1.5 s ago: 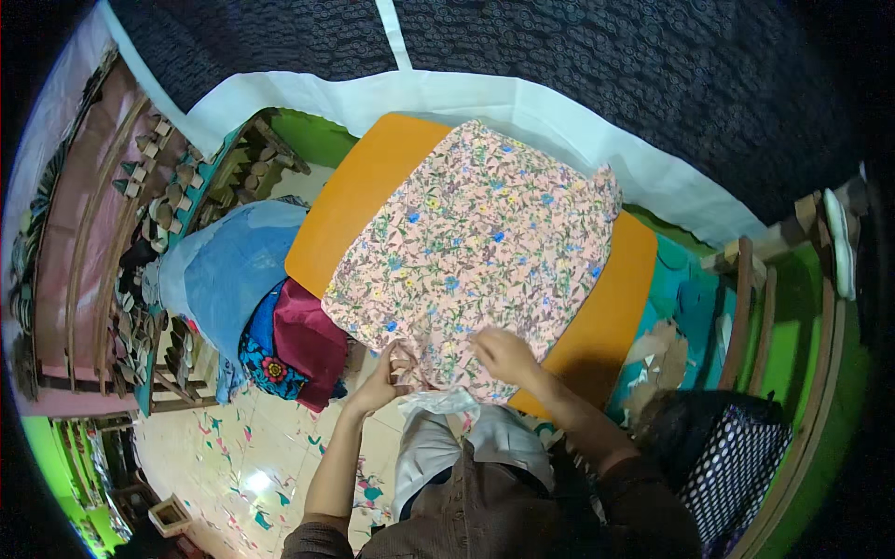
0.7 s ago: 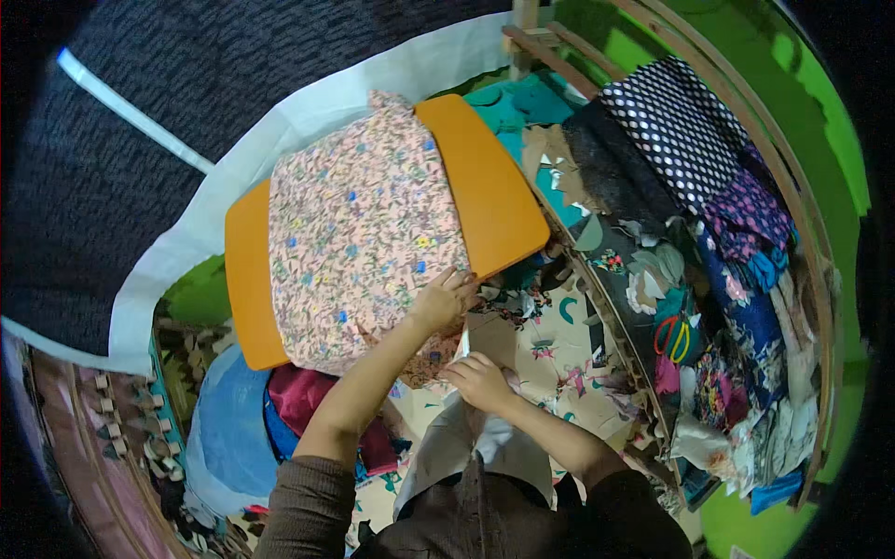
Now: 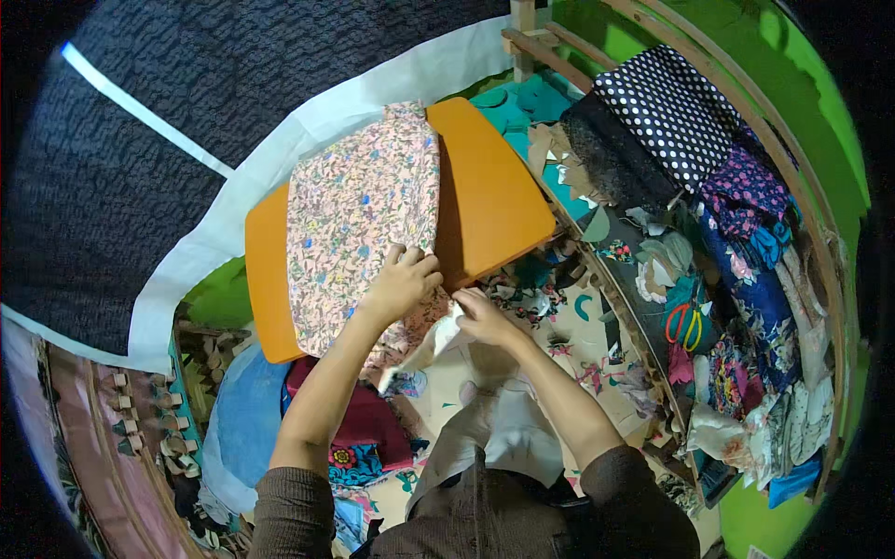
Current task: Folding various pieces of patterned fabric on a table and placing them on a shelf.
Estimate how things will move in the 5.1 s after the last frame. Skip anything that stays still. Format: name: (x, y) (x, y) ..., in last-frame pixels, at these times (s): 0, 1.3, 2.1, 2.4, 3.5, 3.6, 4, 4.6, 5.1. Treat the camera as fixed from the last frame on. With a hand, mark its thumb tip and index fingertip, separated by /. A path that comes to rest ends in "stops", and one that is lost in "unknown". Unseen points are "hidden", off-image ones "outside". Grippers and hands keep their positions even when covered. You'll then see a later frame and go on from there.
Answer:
pink floral fabric: (364, 238) (357, 245) (378, 247) (369, 238) (365, 205) (363, 201) (363, 196) (370, 219) (373, 229)
left hand: (425, 287)/(431, 281) (338, 244)/(342, 235) (409, 323)/(406, 295) (400, 348)/(392, 320) (396, 164)/(396, 172) (391, 162)/(390, 170) (405, 187)/(392, 175) (408, 235)/(401, 205) (342, 343)/(315, 326)
right hand: (457, 316)/(449, 293) (485, 358)/(490, 352) (440, 401)/(430, 396) (451, 323)/(443, 311) (413, 114)/(418, 116) (410, 109)/(415, 114) (413, 121)/(412, 118) (432, 205)/(434, 190) (481, 274)/(494, 247)

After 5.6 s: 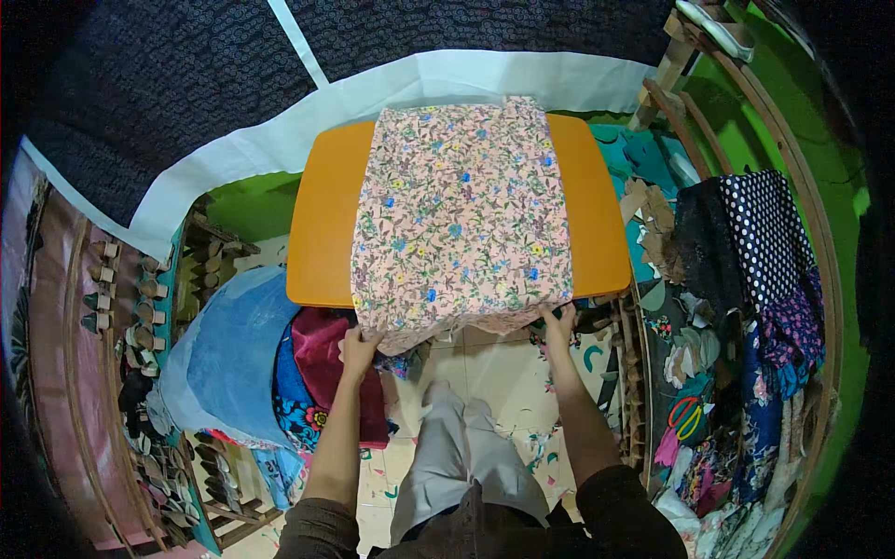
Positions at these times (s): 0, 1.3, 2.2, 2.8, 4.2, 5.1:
pink floral fabric: (463, 224) (477, 240) (472, 182) (462, 163) (468, 175) (462, 201)
left hand: (380, 329)/(358, 320) (328, 248)/(337, 214) (405, 147)/(385, 138) (392, 157)/(379, 144) (418, 274)/(415, 244) (380, 181)/(359, 186)
right hand: (545, 304)/(568, 298) (612, 234)/(591, 215) (553, 142)/(560, 139) (526, 126)/(533, 116) (556, 260)/(552, 233) (537, 143)/(549, 147)

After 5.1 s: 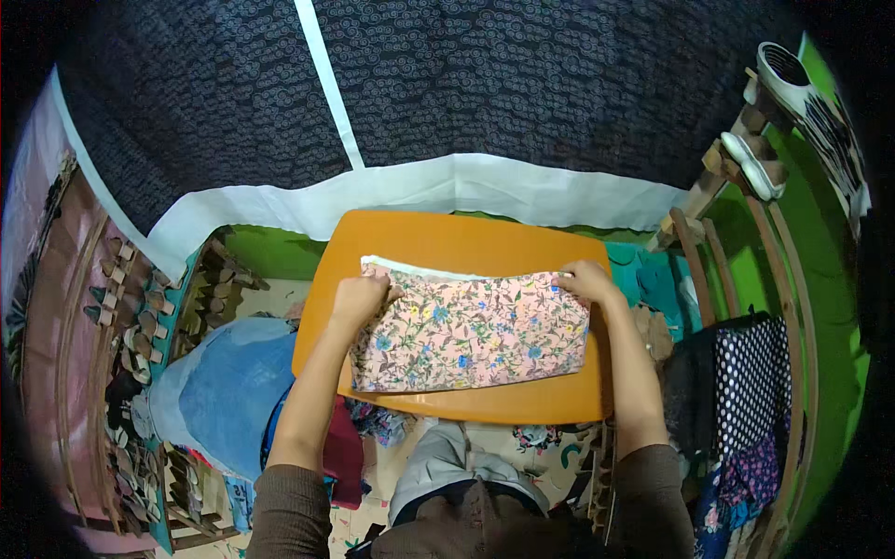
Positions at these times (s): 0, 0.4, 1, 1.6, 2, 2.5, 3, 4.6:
pink floral fabric: (471, 328) (462, 313) (458, 313) (449, 324) (455, 314) (459, 316) (473, 310) (478, 329)
left hand: (399, 293)/(378, 292) (418, 264)/(406, 252) (383, 325)/(368, 322) (383, 331)/(387, 335) (384, 333)/(382, 332) (382, 329)/(380, 335) (411, 323)/(398, 302) (412, 340)/(402, 320)
right hand: (554, 282)/(564, 284) (530, 262)/(537, 249) (473, 283)/(477, 265) (367, 287)/(373, 281) (391, 270)/(379, 264) (413, 295)/(407, 296) (417, 305)/(413, 282) (495, 282)/(491, 260)

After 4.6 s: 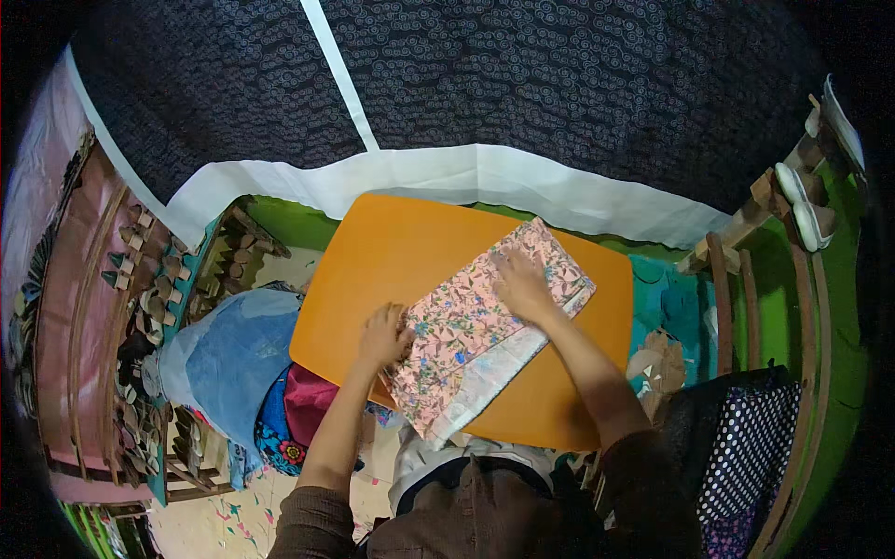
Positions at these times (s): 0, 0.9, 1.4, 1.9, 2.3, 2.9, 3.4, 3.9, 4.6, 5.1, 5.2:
pink floral fabric: (478, 328) (487, 322) (522, 330) (513, 320) (513, 326) (510, 329) (503, 335) (675, 301) (714, 404) (735, 421) (736, 421)
left hand: (410, 329)/(403, 307) (418, 306)/(446, 311) (449, 299)/(451, 295) (451, 312)/(455, 307) (470, 314)/(467, 288) (497, 317)/(505, 289) (458, 313)/(457, 304) (602, 271)/(616, 257) (718, 337)/(713, 346) (762, 366)/(755, 363) (761, 369)/(756, 360)
right hand: (502, 281)/(502, 257) (487, 383)/(472, 365) (515, 398)/(515, 379) (550, 366)/(545, 367) (555, 354)/(571, 352) (541, 332)/(564, 319) (521, 378)/(535, 369) (706, 398)/(727, 378) (744, 457)/(741, 442) (758, 482)/(764, 475) (754, 486)/(761, 483)

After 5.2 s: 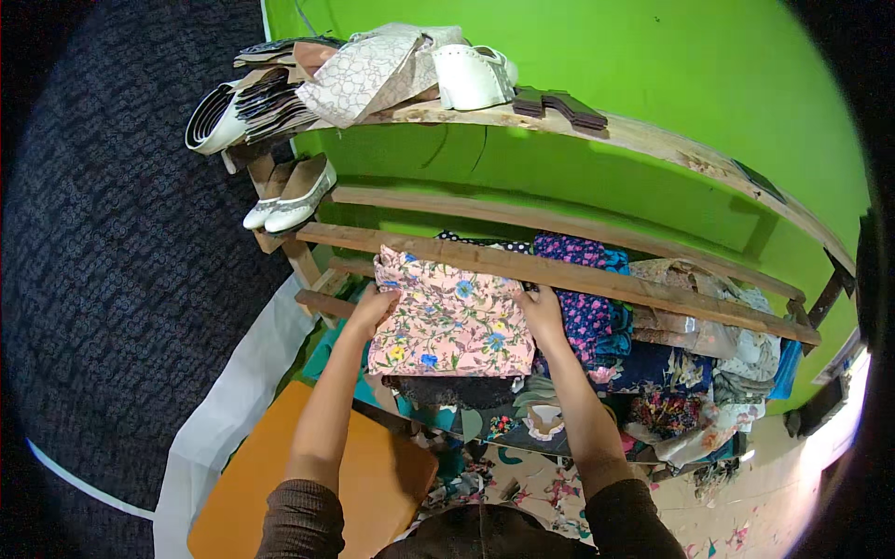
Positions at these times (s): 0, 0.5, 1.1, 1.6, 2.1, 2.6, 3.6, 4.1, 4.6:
pink floral fabric: (450, 316) (456, 328) (475, 305) (480, 290) (468, 307) stops
left hand: (399, 291)/(393, 294) (409, 306)/(388, 291) (428, 259)/(409, 265) (465, 316)/(456, 292) (443, 352)/(438, 323) (325, 522)/(303, 509) outside outside unknown
right hand: (517, 291)/(521, 279) (519, 321)/(508, 303) (541, 293)/(537, 283) (493, 324)/(499, 299) (469, 344)/(474, 320) (342, 495)/(330, 476) outside outside outside

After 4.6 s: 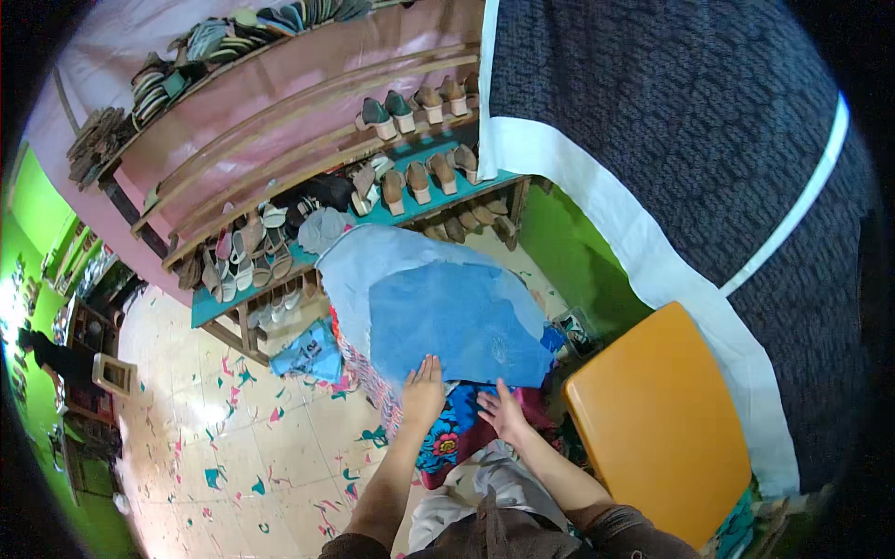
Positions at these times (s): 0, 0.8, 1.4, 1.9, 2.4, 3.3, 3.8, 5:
blue denim fabric: (441, 310) (458, 406) (612, 501) outside (675, 532) (672, 466) (685, 462) (675, 447)
left hand: (437, 384)/(432, 361) (445, 498)/(455, 474) (567, 545)/(600, 537) outside/(683, 529) (691, 513)/(695, 501) (732, 396)/(730, 376) (707, 407)/(705, 400) (656, 370)/(650, 373)
right hand: (498, 382)/(491, 387) (513, 461)/(517, 447) (690, 529)/(685, 522) outside (741, 529)/(756, 520) (688, 442)/(690, 441) (764, 433)/(763, 439) (753, 454)/(754, 454)

